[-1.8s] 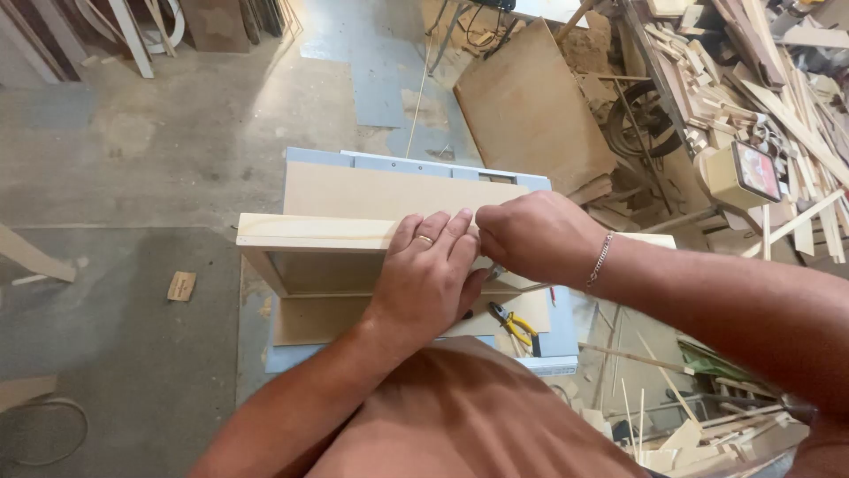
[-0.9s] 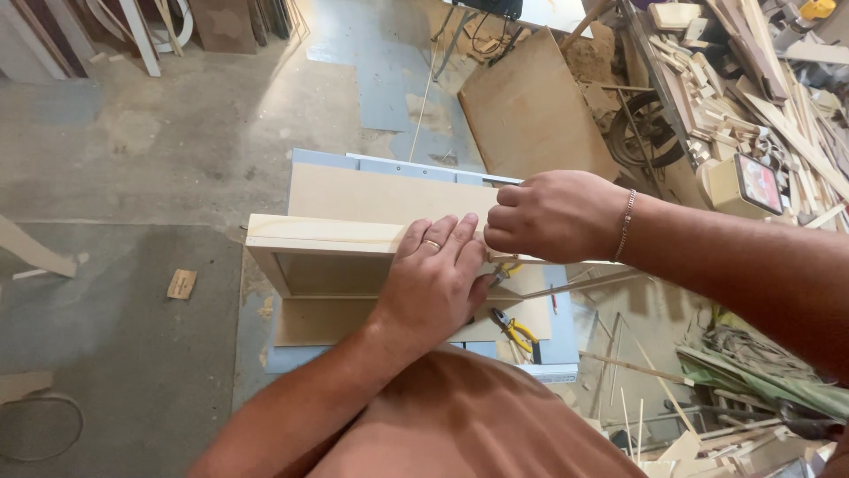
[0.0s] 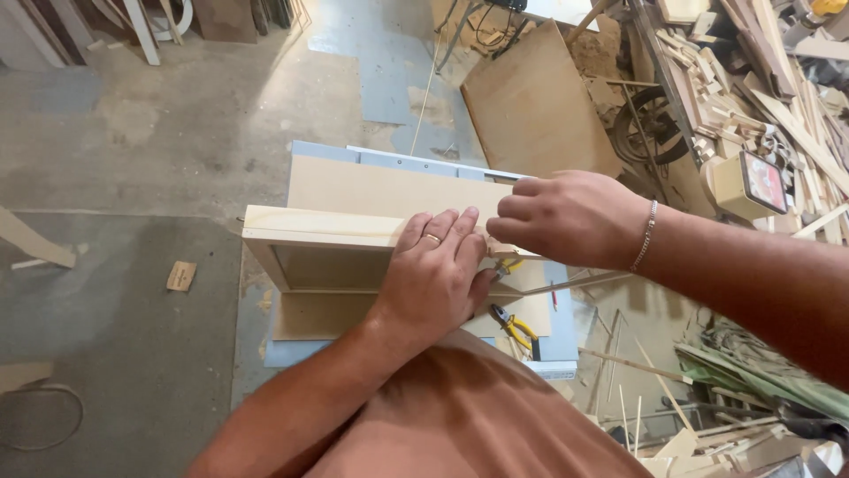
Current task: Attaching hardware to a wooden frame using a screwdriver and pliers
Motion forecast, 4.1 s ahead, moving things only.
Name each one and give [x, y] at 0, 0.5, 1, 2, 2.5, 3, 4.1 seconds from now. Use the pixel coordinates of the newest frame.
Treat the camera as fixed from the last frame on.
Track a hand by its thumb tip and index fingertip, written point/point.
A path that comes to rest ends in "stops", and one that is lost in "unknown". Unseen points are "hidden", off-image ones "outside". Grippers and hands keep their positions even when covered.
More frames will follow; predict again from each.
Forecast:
light wooden frame with clear pane: [446, 256] [443, 257] [446, 260] [447, 264] [447, 259] [484, 250] [517, 248]
yellow-handled pliers: [512, 324] [512, 324] [512, 324] [512, 324] [512, 324] [512, 324] [607, 373]
left hand: [494, 271]/[481, 236] [491, 271]/[480, 238] [490, 275]/[479, 246] [490, 279]/[480, 246] [492, 274]/[482, 236] [493, 255]/[481, 224] [509, 238]/[501, 208]
right hand: [509, 238]/[505, 233] [492, 237]/[495, 237] [495, 235]/[512, 232] [508, 236]/[504, 237] [485, 237]/[496, 239] [517, 365]/[520, 358] [640, 387]/[618, 366]

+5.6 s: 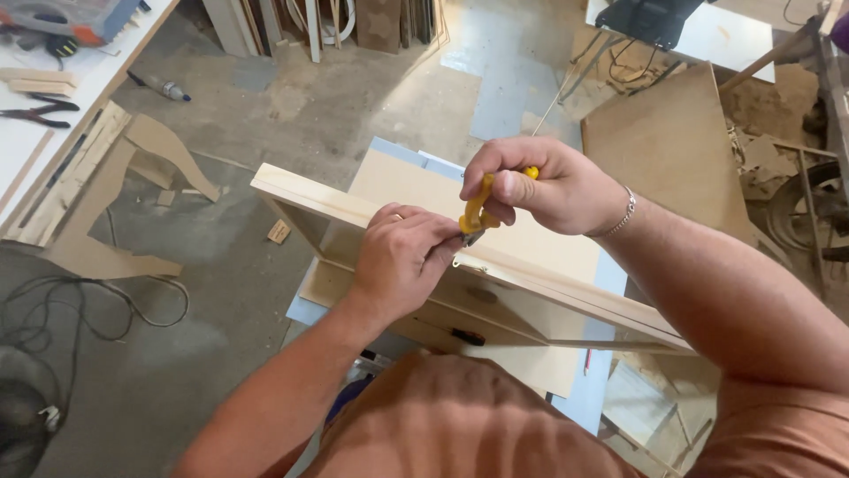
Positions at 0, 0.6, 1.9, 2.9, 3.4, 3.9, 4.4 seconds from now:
light wooden frame with clear pane: [458, 285] [464, 286] [457, 285] [449, 273] [422, 290] [415, 280] [412, 274]
yellow-handled pliers: [480, 210] [478, 212] [484, 221] [471, 230] [503, 234] [488, 237] [484, 230]
left hand: [460, 240]/[465, 236] [462, 251]/[462, 240] [457, 243]/[464, 232] [454, 238]/[464, 235] [460, 272]/[474, 258] [463, 258]/[464, 249] [467, 251]/[468, 244]
right hand: [490, 180]/[463, 190] [491, 170]/[464, 194] [492, 145]/[491, 182] [529, 159]/[497, 189] [533, 178]/[498, 198] [483, 190]/[504, 193] [487, 240]/[512, 237]

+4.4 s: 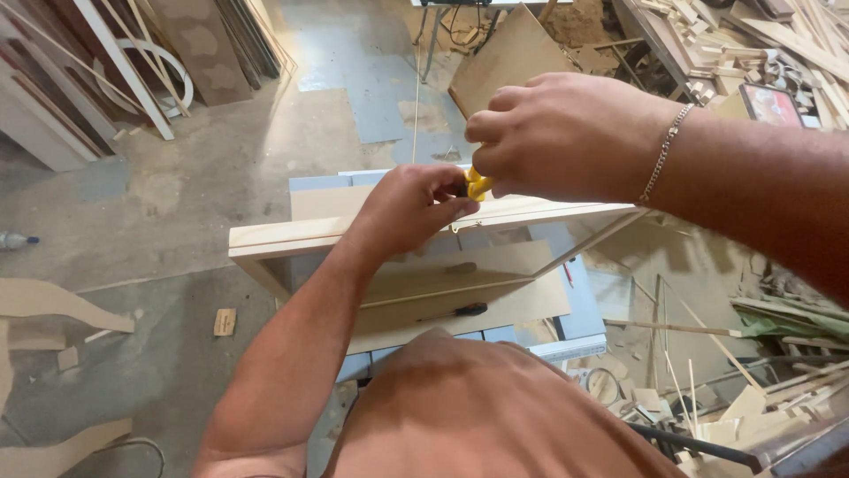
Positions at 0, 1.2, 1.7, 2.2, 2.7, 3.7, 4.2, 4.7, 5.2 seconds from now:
light wooden frame with clear pane: [435, 252] [429, 252] [423, 253] stops
yellow-handled pliers: [476, 183] [465, 187] [448, 191] [454, 190] [449, 190] [446, 191] [445, 192] [449, 188] [437, 184]
left hand: [473, 207]/[469, 202] [474, 202]/[464, 209] [464, 199]/[466, 211] [464, 198]/[465, 206] [465, 206]/[483, 201] [464, 198]/[449, 216] [466, 194]/[471, 207] [458, 191]/[478, 199] [460, 195]/[470, 208]
right hand: [493, 185]/[511, 172] [491, 216]/[471, 170] [465, 170]/[484, 167] [484, 162]/[503, 162] [470, 192]/[518, 178] [469, 164]/[478, 165] [468, 169]/[496, 168] [481, 176]/[520, 170] [467, 183]/[516, 178]

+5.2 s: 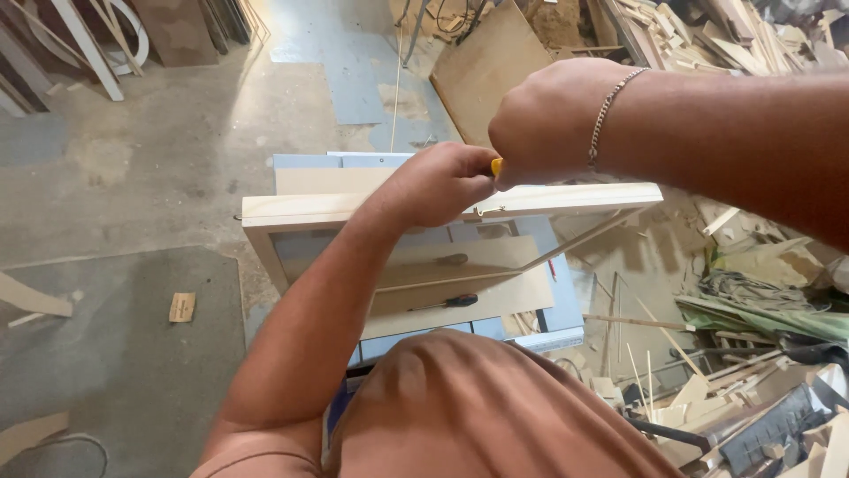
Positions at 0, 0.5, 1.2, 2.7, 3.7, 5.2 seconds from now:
light wooden frame with clear pane: [440, 239] [446, 233] [490, 213] [446, 243] stops
yellow-handled pliers: [496, 166] [571, 229] [503, 292] stops
left hand: [491, 181]/[496, 196] [470, 189]/[474, 194] [480, 176]/[464, 184] [480, 215]/[448, 189] stops
right hand: [504, 169]/[552, 167] [585, 245]/[584, 242] [511, 304]/[507, 284] [475, 201]/[489, 191] [493, 200]/[495, 205] [498, 189]/[489, 197]

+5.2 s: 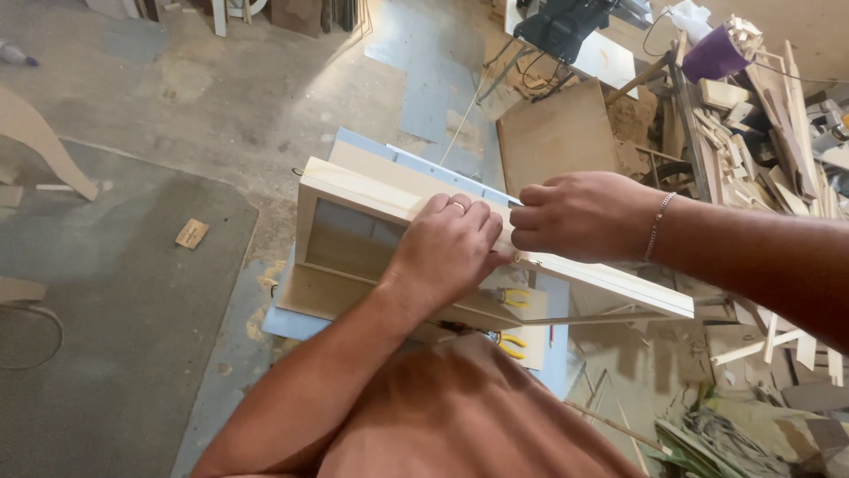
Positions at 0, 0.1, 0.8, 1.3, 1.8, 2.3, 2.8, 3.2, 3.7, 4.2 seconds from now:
light wooden frame with clear pane: [468, 266] [466, 265] [468, 264] [468, 267] [472, 266] [470, 270] [475, 266] [478, 267] [478, 269] [517, 285]
small metal screw eye: hidden hidden hidden hidden [521, 240] hidden hidden hidden hidden [516, 270]
small brass hook latch: [527, 262] [527, 262] [527, 262] [527, 262] [527, 262] hidden hidden hidden hidden [520, 286]
left hand: [510, 256]/[492, 223] [509, 256]/[491, 222] [514, 255]/[491, 221] [510, 253]/[493, 223] [517, 254]/[493, 221] [513, 260]/[488, 225] [515, 246]/[491, 218] [515, 251]/[490, 218] [516, 254]/[493, 220] [515, 283]/[495, 259]
right hand: [541, 235]/[530, 240] [543, 231]/[529, 241] [542, 235]/[533, 240] [532, 241]/[528, 247] [541, 229]/[536, 233] [532, 243]/[530, 249] [518, 230]/[524, 238] [520, 230]/[525, 229] [512, 233]/[532, 239] [535, 304]/[531, 290]

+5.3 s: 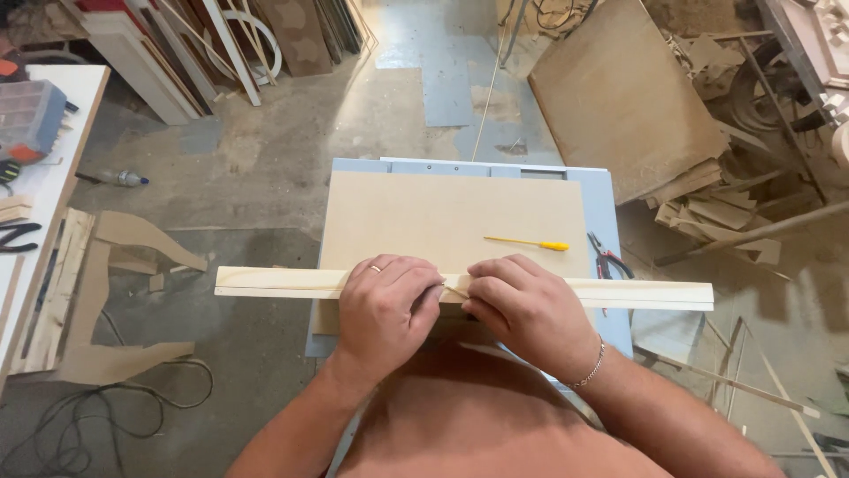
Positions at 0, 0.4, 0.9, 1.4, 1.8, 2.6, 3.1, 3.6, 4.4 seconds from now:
light wooden frame with clear pane: [459, 292] [457, 287] [450, 282] [451, 278] [451, 279] [452, 276] [450, 274] [444, 269] [443, 275]
small metal screw eye: [441, 278] [441, 278] hidden hidden hidden hidden [440, 254] stops
small brass hook latch: [454, 291] [450, 279] [443, 271] [444, 266] [440, 268] [441, 269] [441, 260] [437, 257] [443, 263]
left hand: [441, 283]/[438, 286] [440, 297]/[445, 266] [438, 287]/[443, 265] [433, 272]/[436, 259] [428, 262]/[435, 265] [432, 267]/[441, 258] [430, 259]/[429, 253] [434, 272]/[431, 243] [418, 285]/[415, 264]
right hand: [468, 298]/[471, 293] [466, 296]/[467, 283] [469, 278]/[458, 274] [466, 281]/[457, 266] [467, 284]/[458, 272] [468, 276]/[466, 273] [467, 273]/[458, 264] [465, 267]/[447, 261] [452, 275]/[451, 266]

